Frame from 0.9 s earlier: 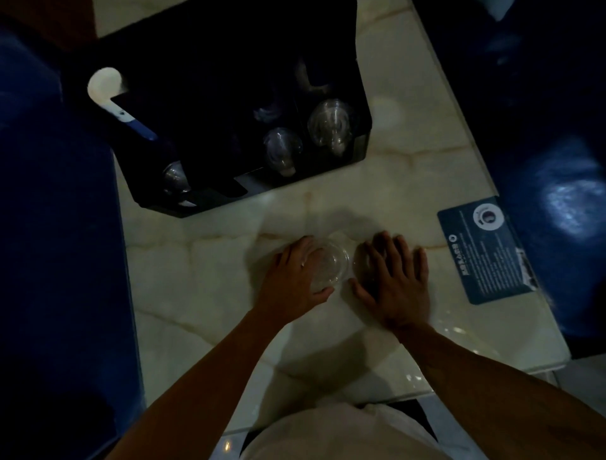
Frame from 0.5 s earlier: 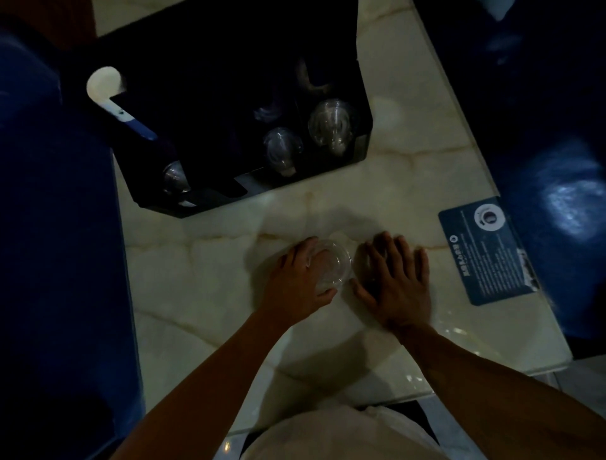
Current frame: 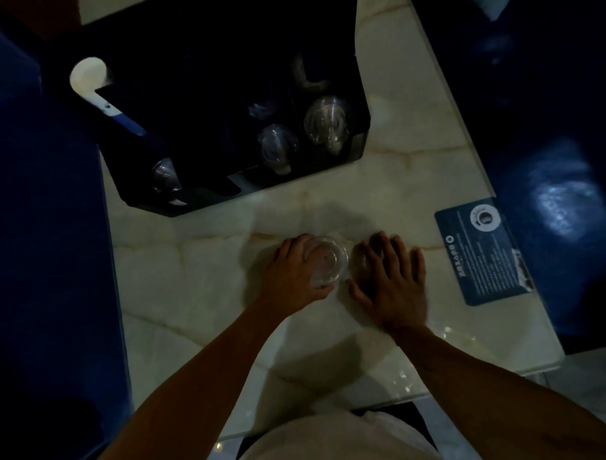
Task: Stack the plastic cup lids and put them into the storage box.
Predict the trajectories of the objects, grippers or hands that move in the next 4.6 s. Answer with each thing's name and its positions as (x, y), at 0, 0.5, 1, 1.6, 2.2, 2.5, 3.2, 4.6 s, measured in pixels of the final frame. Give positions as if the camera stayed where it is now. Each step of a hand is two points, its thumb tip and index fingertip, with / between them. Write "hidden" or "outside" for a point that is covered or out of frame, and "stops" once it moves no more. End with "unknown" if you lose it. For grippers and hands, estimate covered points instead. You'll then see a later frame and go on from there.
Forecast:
stack of clear plastic cup lids: (324, 261) (314, 264) (271, 265) (177, 230) (150, 169) (157, 177) (169, 180) (170, 177)
left hand: (328, 290)/(320, 250) (318, 291)/(308, 252) (277, 292)/(262, 251) (188, 264)/(166, 215) (153, 202)/(148, 156) (159, 200)/(161, 158) (172, 201)/(174, 159) (163, 202)/(171, 161)
right hand: (349, 280)/(370, 240) (350, 280)/(368, 240) (343, 281)/(359, 241) (251, 264)/(253, 228) (251, 264)/(252, 228) (251, 263)/(252, 227) (248, 260)/(251, 226) (250, 259)/(248, 224)

